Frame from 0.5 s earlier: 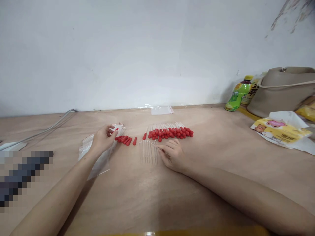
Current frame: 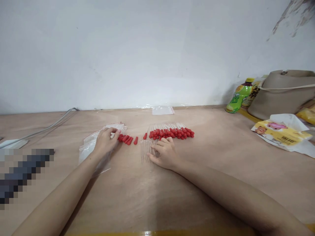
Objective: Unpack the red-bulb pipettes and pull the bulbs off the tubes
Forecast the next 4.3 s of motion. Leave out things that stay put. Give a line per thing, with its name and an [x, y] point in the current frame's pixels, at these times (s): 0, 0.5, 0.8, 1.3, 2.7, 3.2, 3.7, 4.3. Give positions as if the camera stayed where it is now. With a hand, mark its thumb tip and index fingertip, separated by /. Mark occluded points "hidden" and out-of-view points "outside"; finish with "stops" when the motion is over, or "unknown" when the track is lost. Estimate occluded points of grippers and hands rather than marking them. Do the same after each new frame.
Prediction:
red pipette bulb: [145, 136] [146, 136] [143, 131] [152, 154] hidden hidden [119, 127] [121, 135]
clear pipette tube: [147, 128] [148, 128] [146, 126] [164, 152] [163, 160] [168, 156] [160, 148] [158, 152]
left hand: [119, 131]/[119, 133] [145, 136]/[140, 138] [143, 132]/[140, 136] [151, 157]/[151, 155] [157, 162]/[161, 160] [149, 159]/[154, 157] [120, 129]/[119, 124] [129, 134]/[127, 133]
right hand: [149, 154]/[152, 150] [158, 158]/[160, 152] [170, 153]/[169, 150] [170, 159]/[166, 145] [167, 163]/[162, 162] [175, 159]/[168, 156] [163, 151]/[159, 148] [149, 159]/[151, 151]

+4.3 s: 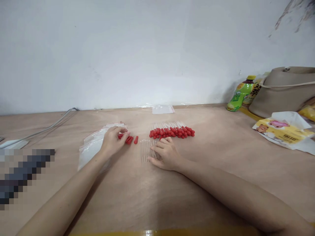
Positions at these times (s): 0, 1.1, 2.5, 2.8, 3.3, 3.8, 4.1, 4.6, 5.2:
red pipette bulb: hidden [148, 138] [157, 159] [145, 148] [128, 131] [118, 133] [119, 135] hidden hidden
clear pipette tube: hidden [158, 132] [162, 158] [163, 160] [166, 146] [163, 148] [159, 151] hidden hidden
left hand: [129, 133]/[128, 133] [146, 140]/[146, 141] [157, 160]/[161, 159] [156, 162]/[160, 161] [128, 135]/[131, 132] [124, 134]/[119, 134] [120, 129]/[117, 131] [151, 136]/[147, 134] [149, 129]/[147, 133]
right hand: [149, 159]/[151, 151] [173, 148]/[172, 133] [165, 161]/[161, 159] [167, 162]/[162, 159] [172, 149]/[167, 143] [167, 150]/[165, 151] [161, 156]/[160, 150] [160, 160]/[159, 150] [165, 153]/[163, 146]

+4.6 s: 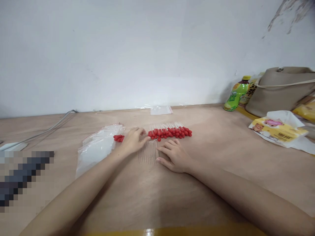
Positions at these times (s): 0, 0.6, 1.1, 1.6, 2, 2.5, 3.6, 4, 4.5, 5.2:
red pipette bulb: [149, 134] [147, 130] [151, 152] [154, 155] hidden hidden [120, 130] [120, 135] [123, 137] hidden
clear pipette tube: hidden [148, 124] [163, 152] [160, 155] [160, 157] [160, 159] [165, 144] [164, 147] [160, 151] hidden
left hand: [149, 137]/[145, 135] [147, 130]/[146, 134] [148, 155]/[148, 155] [155, 157]/[158, 154] [156, 160]/[160, 158] [154, 160]/[159, 161] [121, 132]/[122, 127] [124, 136]/[122, 136] [131, 134]/[130, 136] [148, 133]/[145, 137]
right hand: [158, 160]/[157, 151] [163, 154]/[161, 147] [164, 154]/[162, 145] [163, 158]/[159, 152] [162, 159]/[158, 158] [164, 162]/[160, 160] [170, 147]/[165, 143] [168, 148]/[165, 147] [161, 157]/[160, 150] [158, 167]/[155, 149]

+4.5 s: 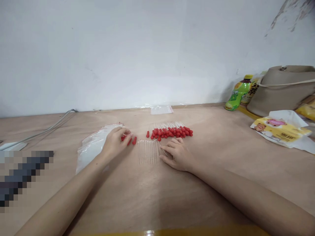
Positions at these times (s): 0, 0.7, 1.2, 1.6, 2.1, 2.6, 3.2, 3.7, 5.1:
red pipette bulb: [148, 134] [148, 133] [145, 145] [151, 153] [156, 158] hidden hidden [135, 140] hidden
clear pipette tube: hidden hidden [157, 140] [162, 153] [160, 157] [161, 162] [162, 163] [167, 148] hidden
left hand: [131, 134]/[130, 136] [148, 133]/[145, 136] [143, 148]/[142, 147] [149, 156]/[150, 152] [157, 160]/[160, 157] [157, 163]/[160, 163] [155, 164]/[158, 165] [134, 143]/[137, 139] [157, 131]/[153, 133]
right hand: [161, 157]/[160, 150] [158, 167]/[156, 149] [165, 152]/[165, 134] [166, 154]/[163, 152] [163, 160]/[158, 156] [165, 164]/[162, 164] [169, 164]/[164, 162] [174, 150]/[169, 146] [160, 167]/[157, 148]

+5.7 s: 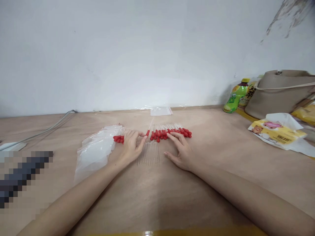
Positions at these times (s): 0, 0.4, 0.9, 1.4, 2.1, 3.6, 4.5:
red pipette bulb: [148, 133] [152, 155] [156, 159] hidden hidden [127, 139] hidden
clear pipette tube: [151, 124] [162, 155] [161, 159] [160, 160] [160, 163] [163, 151] hidden
left hand: [146, 137]/[145, 138] [147, 158]/[148, 156] [156, 160]/[160, 156] [156, 162]/[160, 160] [154, 163]/[158, 164] [131, 141]/[131, 140] [151, 133]/[148, 134]
right hand: [166, 153]/[167, 134] [165, 158]/[161, 152] [162, 162]/[158, 155] [162, 163]/[159, 163] [163, 165]/[161, 162] [167, 156]/[164, 153] [162, 166]/[159, 149]

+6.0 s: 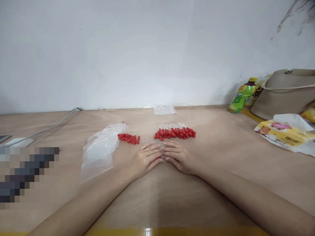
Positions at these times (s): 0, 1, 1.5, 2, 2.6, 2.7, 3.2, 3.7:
red pipette bulb: [160, 157] [152, 153] [148, 151] [128, 132] [140, 134] [144, 133] [149, 124] [134, 121]
clear pipette tube: [164, 157] [165, 160] [170, 153] [172, 145] [167, 150] [166, 151] stops
left hand: [162, 160]/[164, 155] [159, 160]/[163, 160] [148, 153]/[151, 153] [129, 134]/[130, 131] [135, 138]/[132, 136] [136, 138]/[132, 136] [146, 125]/[148, 123] [135, 125]/[135, 123]
right hand: [167, 159]/[161, 155] [169, 161]/[166, 161] [177, 155]/[173, 153] [177, 148]/[174, 147] [170, 155]/[167, 150] [169, 157]/[167, 150] [167, 164]/[164, 151] [168, 164]/[164, 151]

